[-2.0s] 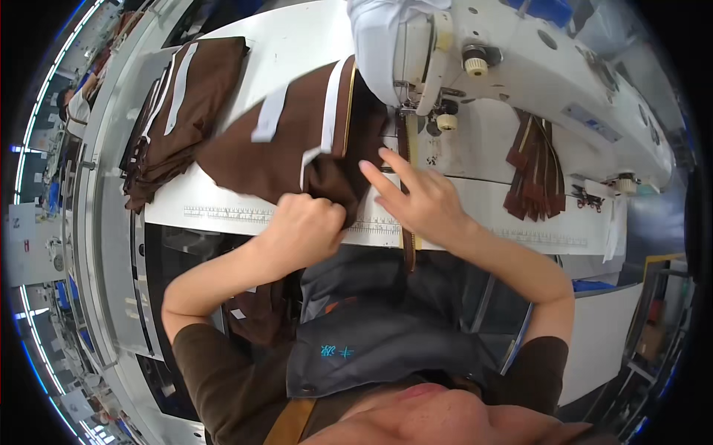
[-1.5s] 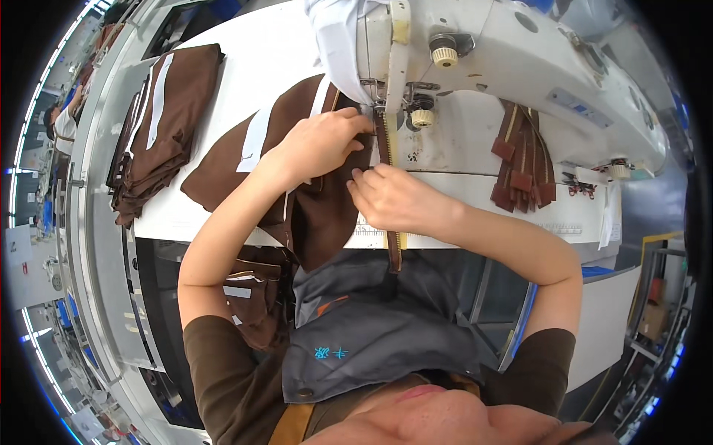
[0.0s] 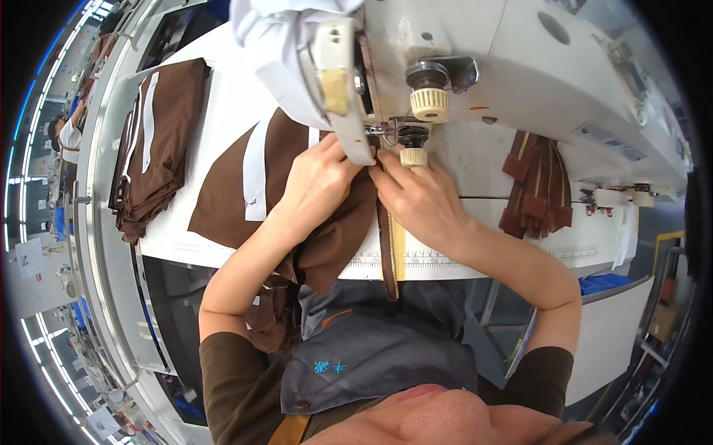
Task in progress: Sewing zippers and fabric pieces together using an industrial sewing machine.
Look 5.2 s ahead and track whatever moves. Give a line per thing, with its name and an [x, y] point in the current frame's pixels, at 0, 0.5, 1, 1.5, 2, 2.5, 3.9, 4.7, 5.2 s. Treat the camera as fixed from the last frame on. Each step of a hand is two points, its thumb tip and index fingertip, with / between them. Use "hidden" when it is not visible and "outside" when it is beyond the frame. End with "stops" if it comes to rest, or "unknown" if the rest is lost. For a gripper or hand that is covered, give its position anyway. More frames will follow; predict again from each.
brown fabric panel with pale stripes: [273, 195] [276, 181] [278, 172] [282, 176] [265, 187] [290, 170] [266, 102] [295, 172] [268, 150]
brown zipper with gold teeth: [387, 231] [386, 213] [386, 213] [387, 211] [392, 205] [390, 196] [388, 142] [392, 194] [388, 200]
left hand: [354, 166]/[366, 156] [349, 147]/[365, 135] [360, 144]/[373, 132] [308, 274]/[326, 257] [337, 293]/[349, 288] [356, 273]/[363, 265] [363, 158]/[369, 152] [370, 267]/[376, 258] [283, 163]/[286, 163]
right hand: [389, 192]/[380, 172] [420, 158]/[424, 143] [457, 120]/[465, 118] [393, 284]/[385, 271] [403, 293]/[395, 283] [399, 275]/[394, 266] [413, 162]/[402, 151] [393, 276]/[392, 268] [398, 273]/[393, 266]

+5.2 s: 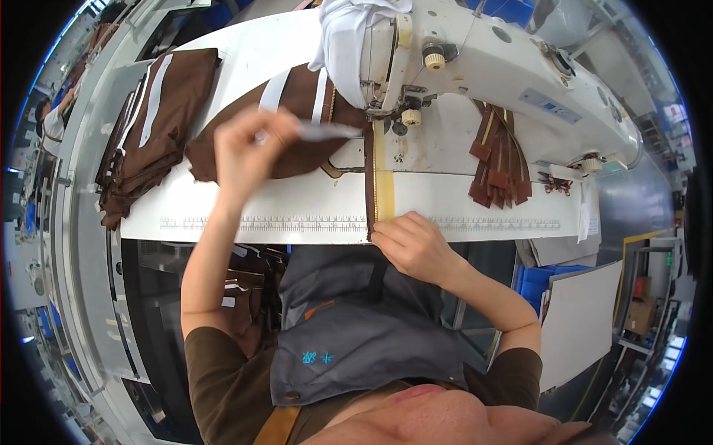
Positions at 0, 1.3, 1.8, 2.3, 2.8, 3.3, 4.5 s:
brown fabric panel with pale stripes: [284, 117] [281, 93] [280, 73] [280, 79] [278, 78] [277, 81] [210, 176]
brown zipper with gold teeth: [371, 184] [371, 140] [370, 136] [368, 133] [366, 132] [369, 131] [305, 165]
left hand: [296, 128]/[297, 130] [354, 173]/[362, 163] [344, 140]/[354, 131] [355, 144]/[357, 135] [350, 139]/[357, 129] [354, 138]/[360, 128] [266, 192]/[274, 188]
right hand: [383, 244]/[379, 236] [390, 181]/[380, 167] [394, 163]/[386, 149] [382, 144]/[384, 141] [385, 145]/[378, 139] [379, 143]/[382, 139] [388, 386]/[390, 387]

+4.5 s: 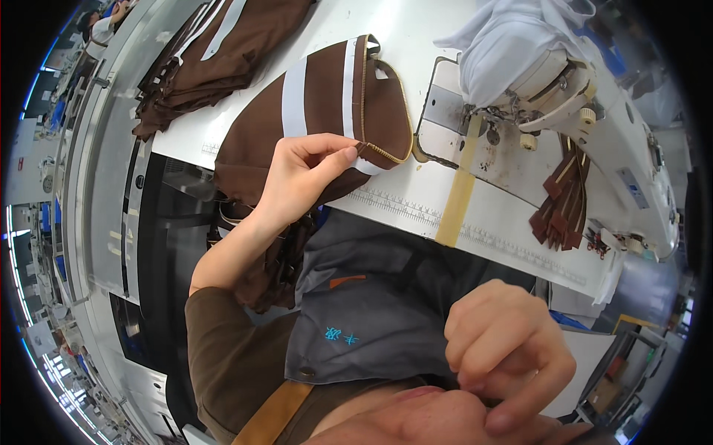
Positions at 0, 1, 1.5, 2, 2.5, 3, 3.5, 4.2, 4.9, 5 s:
brown fabric panel with pale stripes: [306, 117] [261, 255] [258, 253] [256, 246] stops
brown zipper with gold teeth: [401, 139] [257, 221] [271, 216] hidden hidden hidden hidden hidden hidden hidden
brown fabric panel with pale stripes: [228, 44] [228, 44] [228, 44] [228, 44] [228, 44] [228, 44] [228, 44] [243, 35] [347, 120] [350, 114]
brown zipper with gold teeth: hidden hidden [575, 205] [493, 208] [480, 215] [386, 268] [382, 263] [403, 261] [414, 249] [416, 247]
left hand: [350, 152]/[358, 150] [221, 242]/[208, 226] [268, 237]/[263, 239] [516, 173]/[520, 183] [472, 228]/[491, 189] [364, 202]/[358, 200] [312, 159]/[326, 142] [205, 32]/[197, 30] [439, 140]/[435, 118] [439, 137]/[437, 115]
right hand: [459, 398]/[467, 401] [396, 259]/[392, 256] [584, 208]/[586, 210] [475, 262]/[483, 265] [505, 195]/[497, 179] [398, 285]/[398, 278] [416, 243]/[402, 242] [447, 214]/[442, 221] [450, 236]/[454, 224] [450, 237]/[454, 223]

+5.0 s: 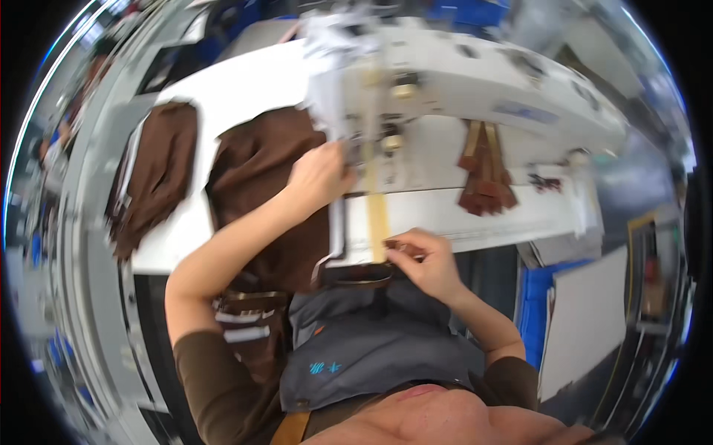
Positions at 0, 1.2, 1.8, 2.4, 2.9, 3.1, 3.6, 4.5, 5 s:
brown fabric panel with pale stripes: [273, 189] [292, 228] [316, 237] [316, 237] [311, 222] [308, 219] [299, 207] [289, 205] [300, 208]
brown zipper with gold teeth: [362, 276] [379, 220] [380, 227] [381, 233] [375, 228] stops
left hand: [347, 175]/[337, 158] [323, 162]/[322, 153] [354, 165]/[357, 157] [357, 170]/[353, 164] [353, 148]/[352, 135] [351, 145]/[350, 125] [360, 280]/[360, 248] [357, 183]/[354, 159] [350, 275]/[348, 259]
right hand: [389, 254]/[387, 241] [365, 165]/[367, 167] [367, 168]/[368, 167] [368, 173]/[369, 167] [378, 187]/[363, 169] [382, 176]/[375, 161] [408, 223]/[389, 203] [396, 150]/[379, 141] [398, 265]/[382, 251]

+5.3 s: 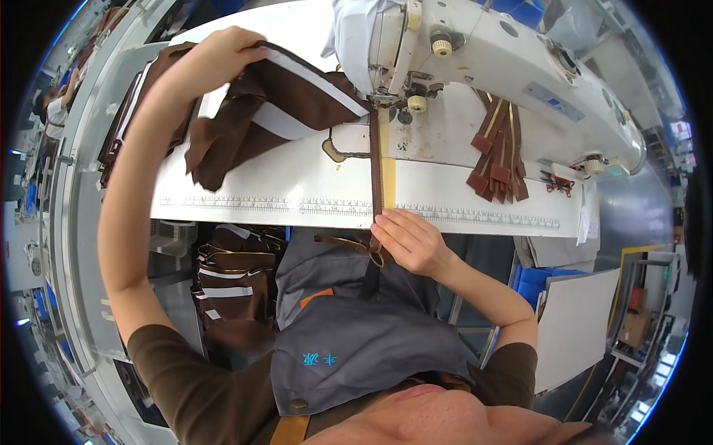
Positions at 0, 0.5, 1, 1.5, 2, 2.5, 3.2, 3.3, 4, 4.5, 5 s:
brown fabric panel with pale stripes: [273, 111] [312, 154] [312, 119] [295, 86] [303, 80] [300, 64] [296, 58] [296, 55] [299, 65] [279, 120] [274, 124]
brown zipper with gold teeth: [377, 189] [383, 187] [384, 172] [378, 174] [382, 177] [385, 166] [378, 175] [382, 175] [381, 180] [382, 163] [378, 186]
left hand: [277, 57]/[271, 64] [352, 244]/[358, 235] [351, 194]/[362, 187] [354, 145]/[363, 140] [360, 137]/[370, 133] [359, 120]/[366, 115] [342, 132]/[356, 125] [345, 121]/[362, 114] [308, 18]/[317, 10] [336, 200]/[316, 193] [366, 127]/[368, 122]
right hand: [389, 238]/[381, 225] [388, 248]/[385, 236] [393, 217]/[384, 204] [400, 178]/[386, 167] [394, 171]/[387, 160] [398, 156]/[389, 148] [386, 177]/[377, 156] [386, 169]/[380, 144] [384, 166]/[380, 136] [369, 171]/[356, 155] [382, 165]/[374, 153]

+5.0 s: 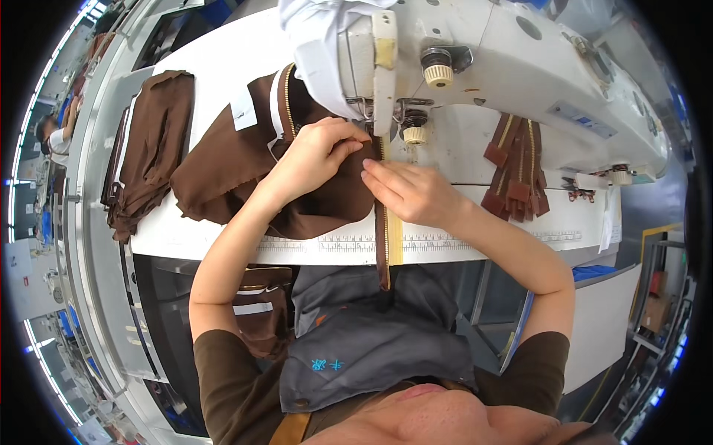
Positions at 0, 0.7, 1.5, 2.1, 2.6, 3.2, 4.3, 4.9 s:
brown fabric panel with pale stripes: [256, 161] [246, 160] [253, 136] [265, 130] [288, 187] [289, 157] [270, 102] [266, 94]
brown zipper with gold teeth: [380, 211] [381, 217] [383, 208] [378, 201] [385, 202] [381, 176] [378, 137] [376, 136]
left hand: [359, 148]/[361, 141] [345, 160]/[360, 149] [338, 143]/[363, 131] [298, 180]/[297, 160] [358, 291]/[367, 278] [363, 237]/[370, 228] [359, 150]/[368, 143] [353, 146]/[363, 138]
right hand: [382, 189]/[371, 178] [387, 190]/[376, 172] [386, 171]/[376, 152] [410, 250]/[389, 236] [406, 284]/[396, 274] [394, 244]/[391, 234] [411, 153]/[401, 147] [397, 147]/[391, 136]

